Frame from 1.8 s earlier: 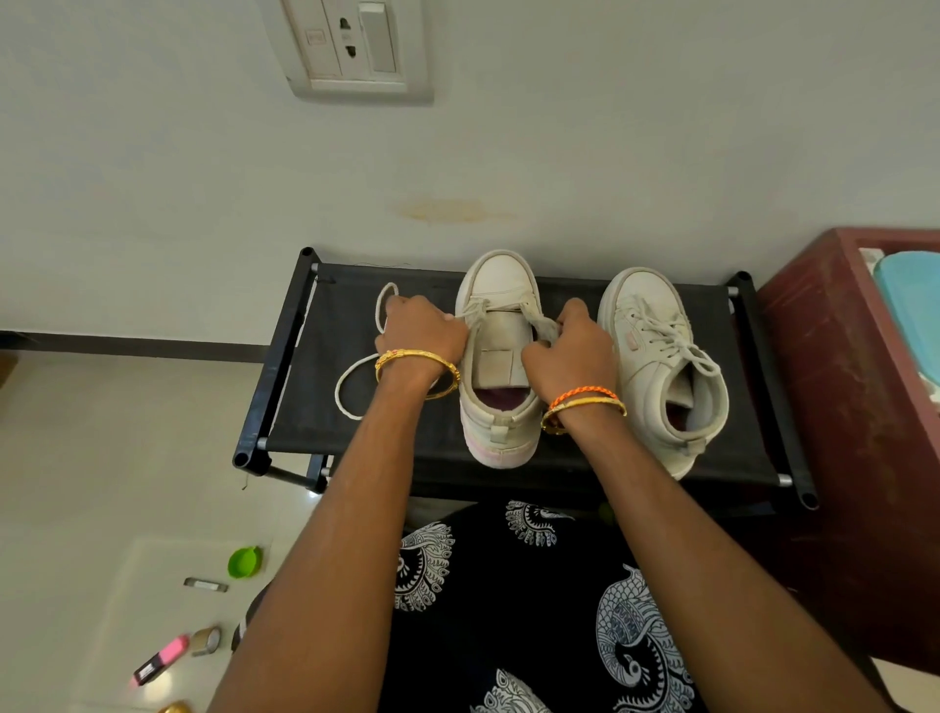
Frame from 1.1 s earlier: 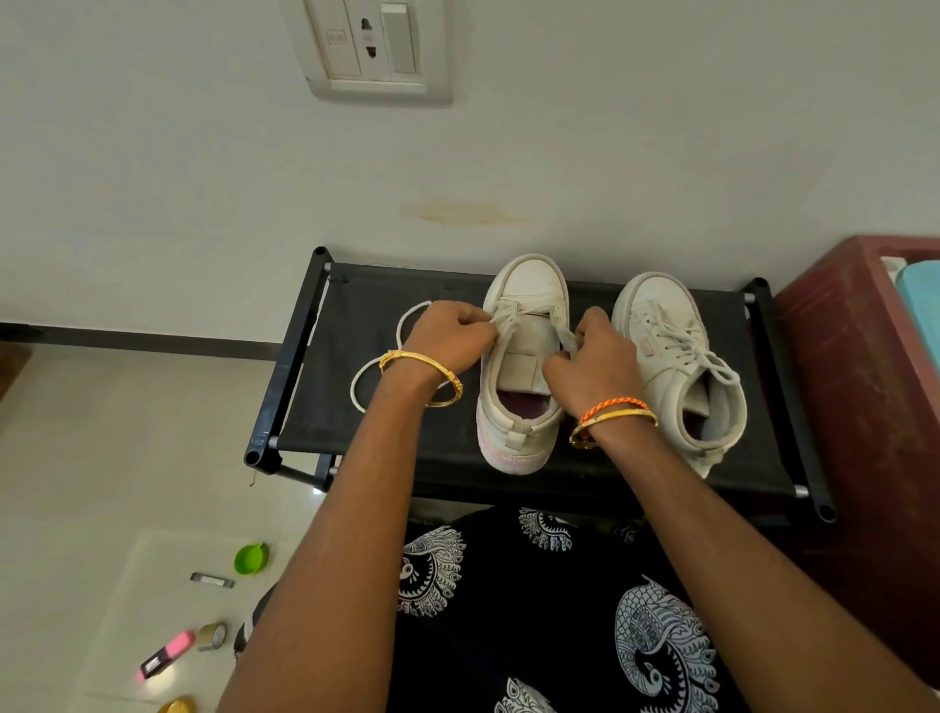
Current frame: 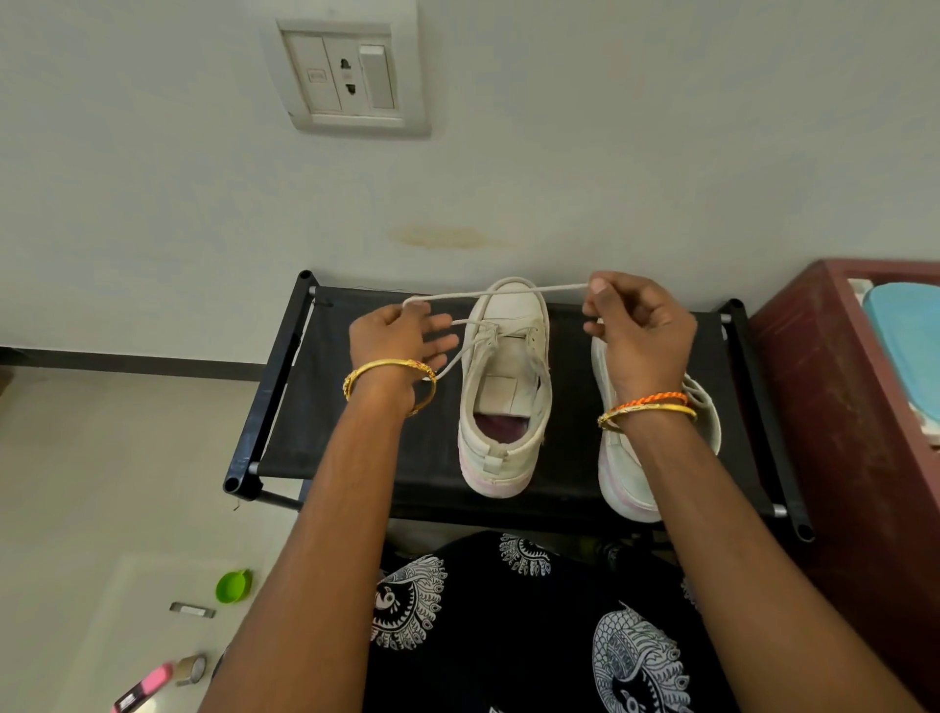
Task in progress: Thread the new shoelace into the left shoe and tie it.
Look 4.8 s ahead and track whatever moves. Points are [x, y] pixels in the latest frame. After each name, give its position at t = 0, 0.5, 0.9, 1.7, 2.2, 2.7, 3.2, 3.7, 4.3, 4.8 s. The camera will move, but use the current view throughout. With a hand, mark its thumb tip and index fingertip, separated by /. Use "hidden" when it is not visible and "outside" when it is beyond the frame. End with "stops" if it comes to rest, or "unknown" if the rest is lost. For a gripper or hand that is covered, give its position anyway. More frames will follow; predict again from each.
white left sneaker: [505, 388] [505, 388] [505, 388] [525, 387] [526, 387] [519, 387] [509, 388] stops
white shoelace: [470, 312] [472, 317] [420, 344] [419, 336] [426, 336] [432, 332] [508, 332] [497, 331] [498, 334] [523, 335]
left hand: [420, 311]/[426, 309] [395, 328]/[369, 327] [548, 307]/[548, 307] [514, 333]/[508, 330] [525, 334]/[529, 337] [515, 347]/[524, 328] [510, 360]/[470, 369] [492, 371]/[481, 388] [491, 369]/[492, 387] [489, 368]/[476, 371]
right hand: [599, 286]/[595, 279] [604, 301]/[608, 291] [553, 312]/[545, 309] [560, 358]/[539, 346] [547, 349]/[537, 342] [547, 319]/[545, 328] [603, 282]/[600, 290] [543, 330]/[544, 334] [538, 341]/[545, 355] [574, 279]/[575, 289]

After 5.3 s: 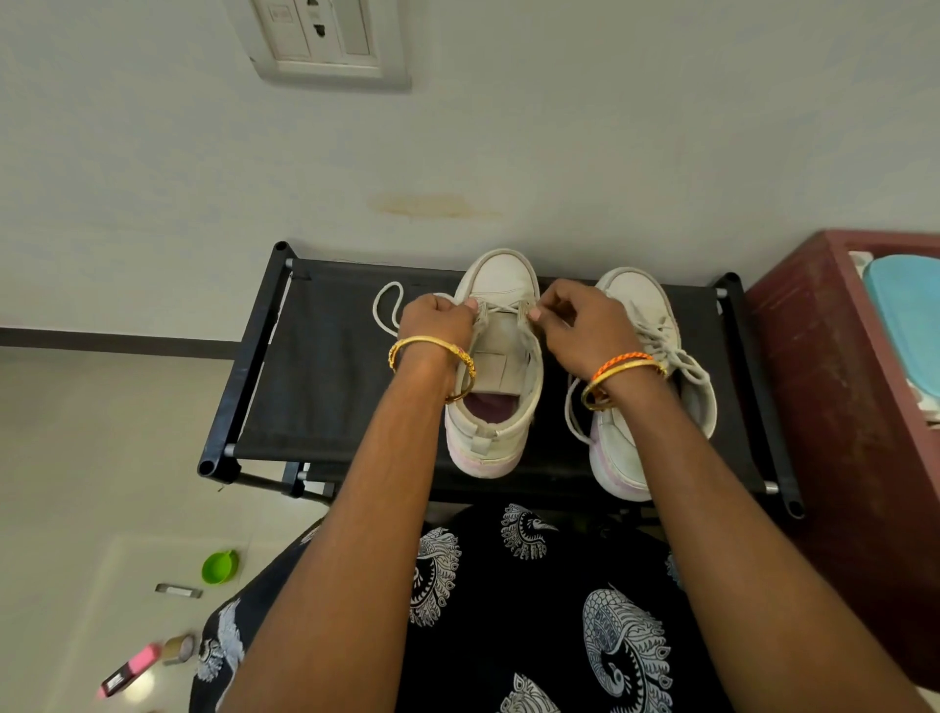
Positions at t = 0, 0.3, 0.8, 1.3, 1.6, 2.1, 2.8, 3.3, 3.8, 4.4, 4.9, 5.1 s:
white shoelace: [499, 307] [505, 310] [555, 297] [533, 296] [510, 296] [508, 282] [491, 309] [475, 312] [478, 309] [457, 311] [444, 319] [487, 310]
left hand: [474, 297]/[468, 317] [448, 299]/[443, 309] [470, 235]/[481, 268] [469, 263]/[483, 274] [387, 264]/[407, 258] [462, 258]/[471, 253] [489, 342]/[483, 315] [465, 321]/[475, 311] [470, 301]/[482, 312] [429, 305]/[430, 310] [412, 311]/[409, 278] [470, 312]/[477, 303]
right hand: [533, 309]/[535, 317] [564, 317]/[558, 319] [559, 276]/[536, 255] [616, 260]/[615, 250] [623, 266]/[618, 258] [543, 274]/[542, 236] [504, 305]/[500, 307] [488, 314]/[484, 315] [485, 311]/[483, 309] [485, 309]/[494, 307] [499, 347]/[514, 324] [507, 346]/[519, 327]

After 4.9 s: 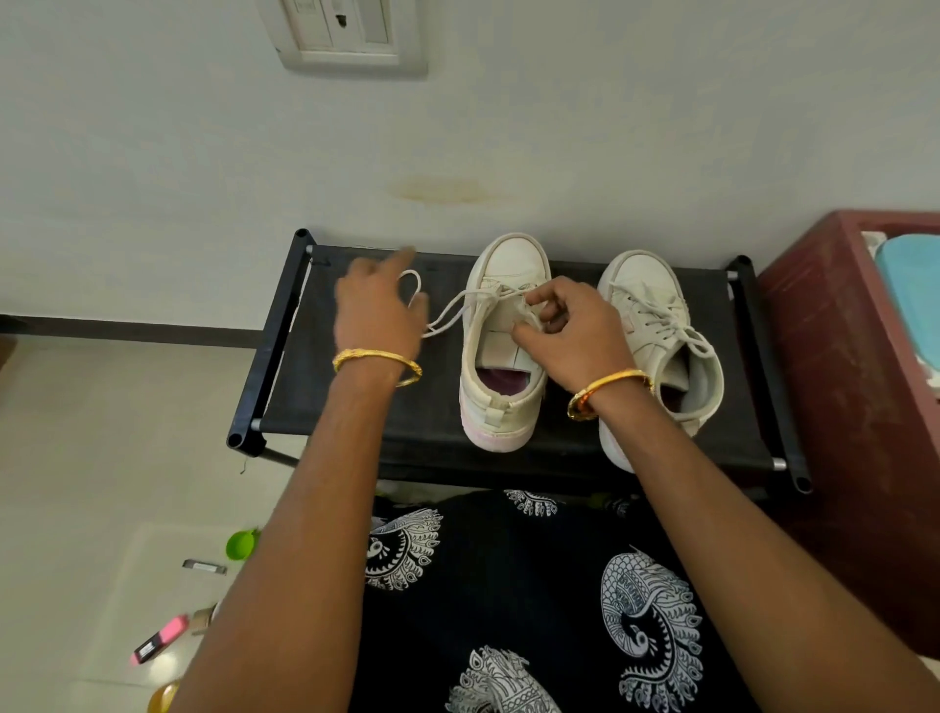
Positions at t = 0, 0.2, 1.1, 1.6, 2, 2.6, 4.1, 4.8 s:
white shoelace: [458, 300] [499, 291] [466, 296] [494, 295] [480, 298] [472, 298] [464, 285] [491, 290]
left hand: [427, 293]/[424, 261] [483, 292]/[489, 284] [443, 309]/[444, 280] [482, 298]/[480, 297] [457, 307]/[439, 336] [468, 328]/[460, 360] [423, 259]/[422, 257] [463, 240]/[475, 216]
right hand: [511, 325]/[526, 304] [518, 324]/[530, 306] [528, 325]/[539, 310] [531, 325]/[541, 307] [536, 327]/[544, 311] [534, 325]/[544, 311] [569, 244]/[565, 239] [553, 266]/[558, 254]

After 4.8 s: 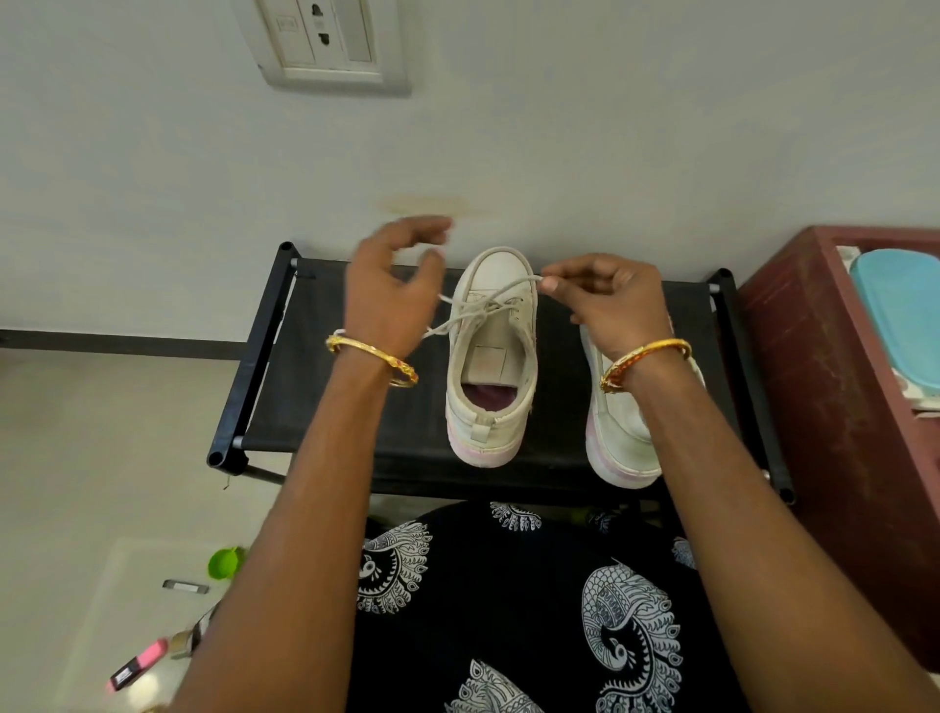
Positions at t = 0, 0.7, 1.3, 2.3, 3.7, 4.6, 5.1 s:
white shoelace: [477, 306] [380, 343] [388, 340] [388, 337] [526, 299] [527, 303] [498, 308]
left hand: [448, 256]/[460, 233] [498, 285]/[499, 291] [511, 304]/[503, 304] [514, 303]/[516, 306] [492, 337]/[431, 303] [496, 334]/[446, 308] [483, 284]/[462, 311]
right hand: [539, 282]/[543, 271] [499, 333]/[513, 303] [536, 318]/[530, 307] [532, 311]/[527, 309] [546, 244]/[549, 245] [541, 260]/[532, 273] [504, 299]/[519, 325]

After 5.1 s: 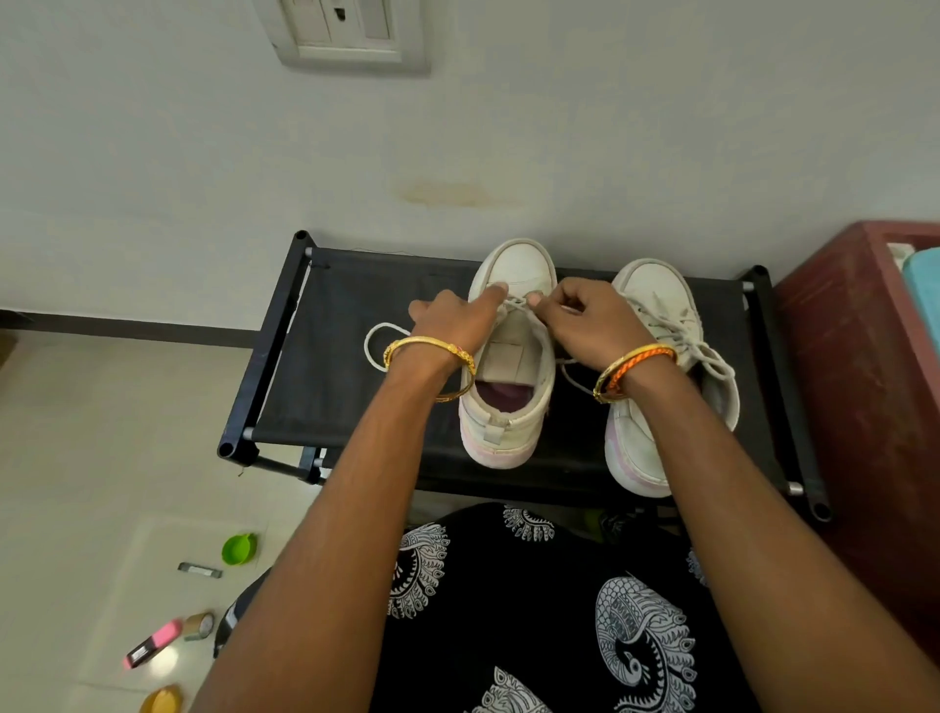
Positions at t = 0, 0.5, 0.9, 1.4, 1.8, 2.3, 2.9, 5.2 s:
white shoelace: [517, 304] [521, 309] [517, 309] [538, 279] [527, 277] [535, 296] [521, 297] hidden
left hand: [503, 279]/[479, 305] [458, 294]/[458, 312] [451, 293]/[448, 305] [508, 229]/[512, 227] [558, 285]/[561, 302] [481, 292]/[488, 305] [504, 284]/[492, 287] unknown
right hand: [524, 294]/[539, 322] [563, 306]/[573, 324] [573, 307]/[577, 325] [564, 252]/[533, 231] [543, 255]/[544, 230] [630, 267]/[637, 260] [549, 293]/[542, 268] [525, 347]/[554, 323]

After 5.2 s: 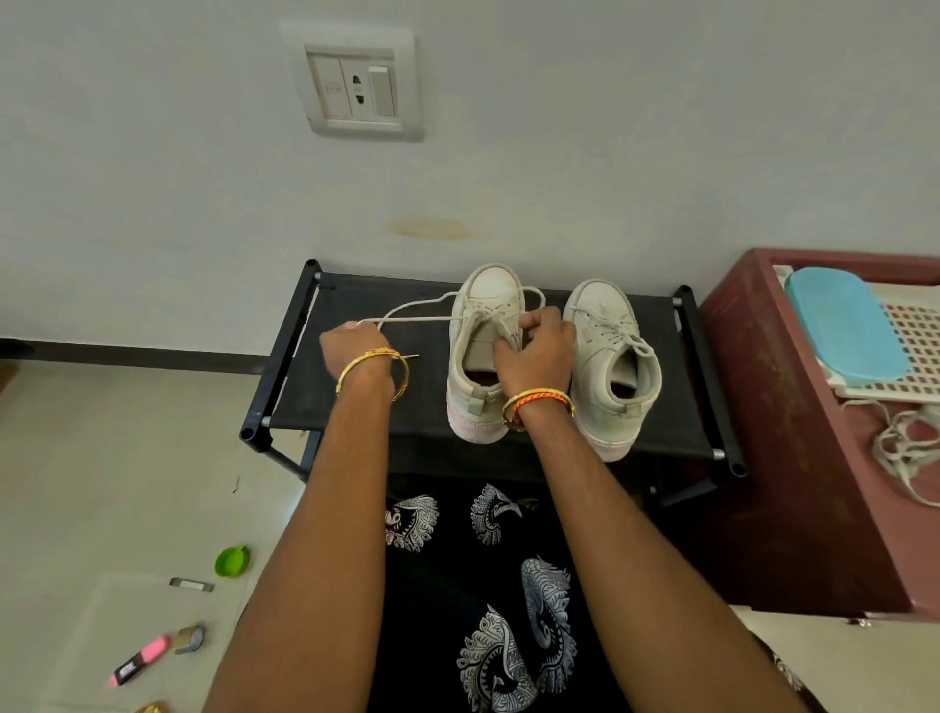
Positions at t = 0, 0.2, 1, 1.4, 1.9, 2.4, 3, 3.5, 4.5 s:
white shoelace: hidden [427, 315] [450, 302] [441, 307] [463, 303] [436, 303] [413, 312] [508, 312] [463, 300]
right hand: [499, 341]/[521, 323] [500, 342]/[517, 328] [502, 342]/[513, 329] [503, 342]/[514, 330] [503, 343]/[512, 330] [507, 347]/[515, 339] [501, 348]/[514, 339] [516, 309]/[505, 257] [559, 282]/[564, 279]

